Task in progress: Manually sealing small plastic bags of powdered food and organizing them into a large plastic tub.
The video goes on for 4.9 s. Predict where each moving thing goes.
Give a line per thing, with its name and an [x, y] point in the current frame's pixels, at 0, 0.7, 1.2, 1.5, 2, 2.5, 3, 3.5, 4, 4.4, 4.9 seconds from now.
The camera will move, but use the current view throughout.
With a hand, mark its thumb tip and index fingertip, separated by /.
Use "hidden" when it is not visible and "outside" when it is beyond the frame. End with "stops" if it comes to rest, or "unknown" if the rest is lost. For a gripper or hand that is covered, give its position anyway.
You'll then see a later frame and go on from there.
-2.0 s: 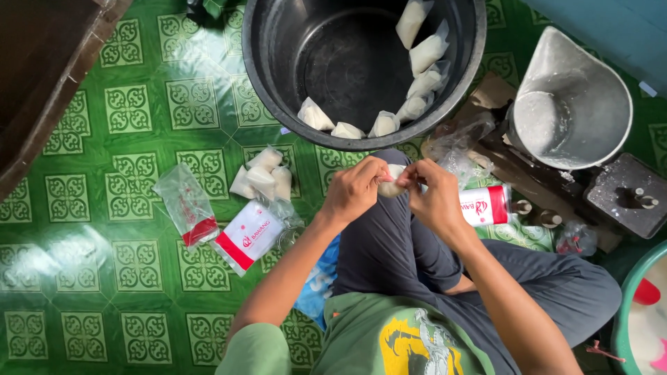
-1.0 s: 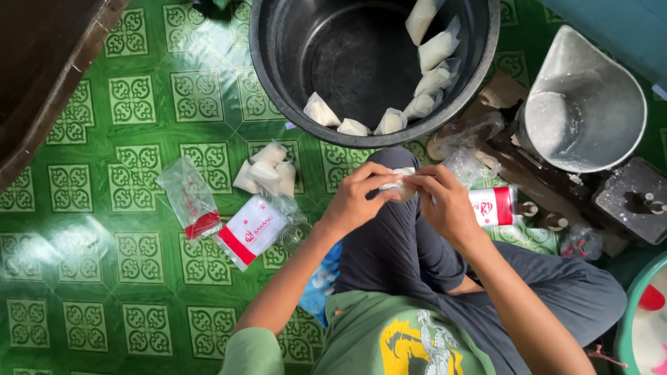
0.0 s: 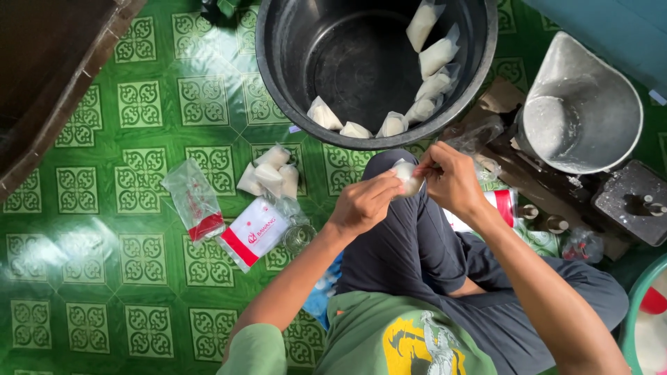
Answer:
left hand: [400, 184]/[402, 186] [406, 182]/[396, 190] [405, 175]/[394, 183] [405, 176]/[397, 180] [411, 175]/[404, 168] [406, 174]/[395, 170] [396, 175]/[391, 159] [400, 176]/[389, 168] [400, 175]/[407, 169] [398, 175]/[395, 175] [395, 162]/[387, 168]
right hand: [420, 163]/[420, 169] [417, 172]/[423, 170] [407, 167]/[413, 176] [400, 180]/[406, 171] [406, 173]/[408, 168] [401, 180]/[403, 173] [406, 173]/[403, 175] [400, 184]/[407, 181] [403, 175]/[408, 184] [406, 175]/[408, 180] [407, 182]/[406, 186]

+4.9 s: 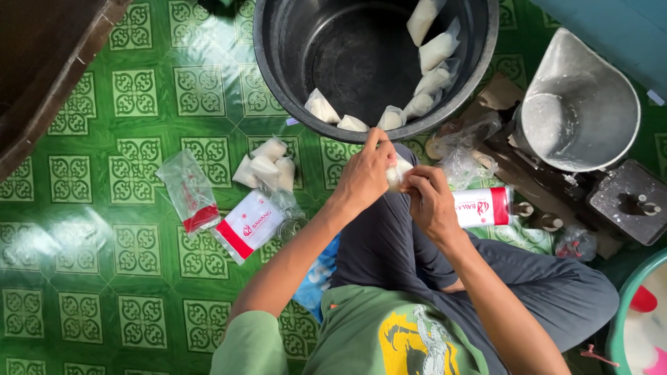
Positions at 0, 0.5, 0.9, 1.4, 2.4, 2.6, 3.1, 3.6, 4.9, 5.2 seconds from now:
small plastic bag of white powder: [398, 173] [395, 172] [440, 166] [399, 193] [263, 212] [265, 209] [253, 205] stops
small plastic bag of white powder: [321, 106] [321, 106] [321, 106] [321, 106] [321, 106] [321, 106] [321, 106] [321, 106] [354, 76] [393, 135]
left hand: [394, 158]/[387, 165] [382, 155]/[383, 148] [352, 174]/[356, 170] [381, 198]/[398, 196] [270, 218]/[259, 217] [273, 213]/[248, 208] [371, 187]/[352, 170] [387, 174]/[368, 165] [386, 170]/[373, 161] [391, 192]/[366, 167]
right hand: [406, 178]/[405, 183] [378, 190]/[406, 154] [474, 171]/[433, 160] [389, 225]/[409, 168] [397, 255]/[401, 219] [399, 254]/[401, 216] [397, 171]/[398, 165] [347, 126]/[346, 107] [376, 62]/[391, 85] [419, 115]/[430, 138]

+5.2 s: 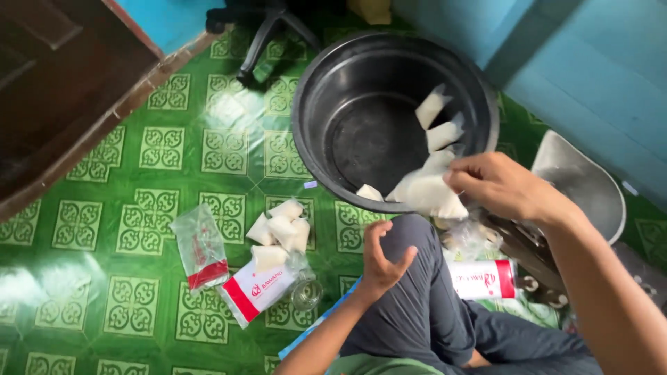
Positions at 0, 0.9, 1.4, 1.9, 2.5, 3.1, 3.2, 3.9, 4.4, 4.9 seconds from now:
small plastic bag of white powder: [430, 195] [481, 275] [485, 273] [483, 280] [483, 289] [469, 283] [470, 283] [475, 294] stops
left hand: [414, 249]/[392, 223] [484, 309]/[481, 266] [488, 301]/[480, 259] [490, 311]/[480, 266] [486, 320]/[481, 274] [465, 317]/[469, 275] [470, 315]/[473, 275] stops
right hand: [454, 180]/[463, 200] [512, 306]/[497, 271] [497, 296]/[489, 280] [511, 269]/[497, 266] [531, 292]/[493, 284] [523, 303]/[504, 296] [526, 301]/[505, 293] [503, 294]/[487, 279] [511, 301]/[498, 295] [518, 295]/[488, 285]

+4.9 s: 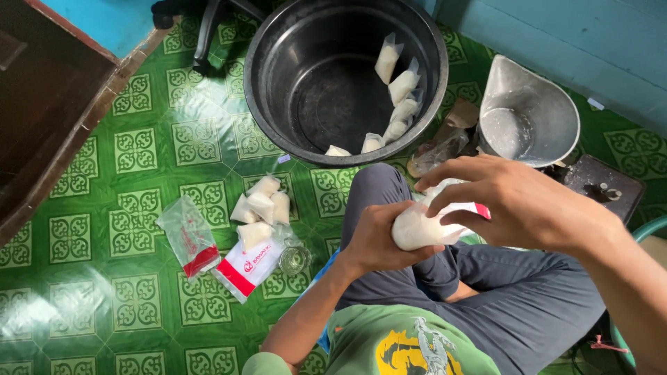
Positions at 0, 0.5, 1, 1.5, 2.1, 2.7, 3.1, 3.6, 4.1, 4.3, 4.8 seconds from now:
small plastic bag of white powder: [422, 225] [411, 219] [411, 221] [406, 223] [411, 243] [422, 259] [417, 218] [414, 205] [430, 204] [418, 217] [427, 215]
left hand: [435, 249]/[428, 215] [428, 246]/[427, 212] [423, 240]/[421, 216] [435, 232]/[420, 226] [436, 248]/[416, 251] [440, 274]/[442, 244] [436, 231]/[424, 207] [434, 213]/[416, 186] [449, 241]/[429, 177] [415, 205]/[424, 175] [416, 190]/[428, 184]
right hand: [467, 219]/[436, 216] [471, 244]/[450, 233] [458, 227]/[450, 220] [402, 200]/[429, 204] [406, 210]/[439, 217] [424, 228]/[455, 226] [419, 214]/[411, 165] [432, 236]/[407, 217] [443, 208]/[423, 200] [449, 204]/[427, 201] [441, 204]/[419, 210]

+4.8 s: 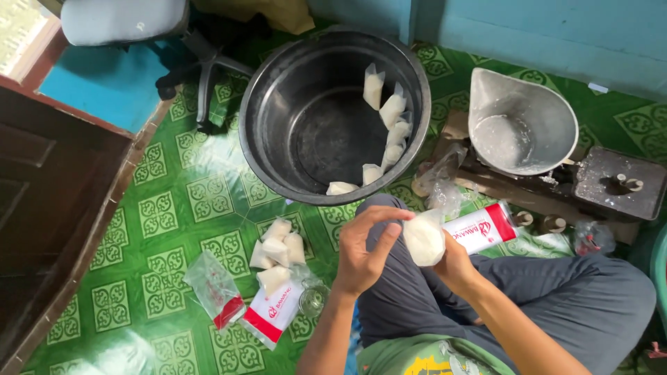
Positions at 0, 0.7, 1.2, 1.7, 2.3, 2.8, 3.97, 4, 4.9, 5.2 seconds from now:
small plastic bag of white powder: [424, 239] [414, 244] [416, 248] [412, 250] [406, 240] [413, 246] [404, 261] [405, 265] [402, 264] [388, 241]
left hand: [398, 222]/[410, 214] [392, 217]/[395, 214] [398, 226]/[414, 227] [428, 295]/[426, 244] [425, 266]/[422, 243] [427, 275]/[424, 247] [431, 275]/[421, 263] [429, 279]/[424, 259] [424, 283]/[415, 270] [411, 246]/[401, 236]
right hand: [442, 221]/[423, 229] [426, 226]/[412, 251] [418, 228]/[404, 255] [405, 232]/[397, 244] [455, 214]/[446, 187] [458, 254]/[450, 250] [401, 239]/[431, 240] [401, 242]/[432, 242] [402, 264]/[436, 248] [399, 221]/[400, 209]

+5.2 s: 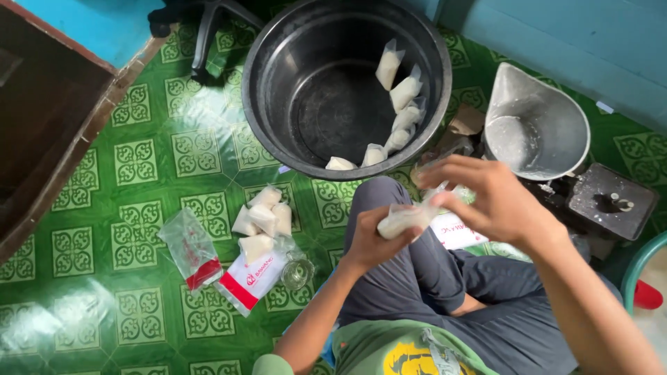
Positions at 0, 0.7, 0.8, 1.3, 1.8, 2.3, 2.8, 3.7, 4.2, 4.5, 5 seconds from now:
small plastic bag of white powder: [404, 220] [392, 206] [392, 208] [391, 201] [389, 200] [403, 201] [394, 202] [400, 204] [402, 209] [403, 213] [403, 228]
left hand: [423, 228]/[413, 216] [413, 217]/[402, 186] [401, 214]/[393, 184] [383, 196]/[383, 192] [378, 194]/[379, 189] [389, 204]/[381, 193] [387, 205]/[377, 200] [384, 196]/[380, 186] [389, 207]/[382, 202] [394, 208]/[383, 208] [377, 220]/[375, 224]
right hand: [429, 200]/[425, 188] [407, 199]/[407, 198] [407, 199]/[407, 199] [403, 191]/[405, 191] [404, 190]/[408, 186] [402, 193]/[407, 192] [408, 196]/[410, 195] [402, 212]/[406, 182] [410, 201]/[417, 197] [418, 198]/[427, 203] [404, 221]/[421, 219]

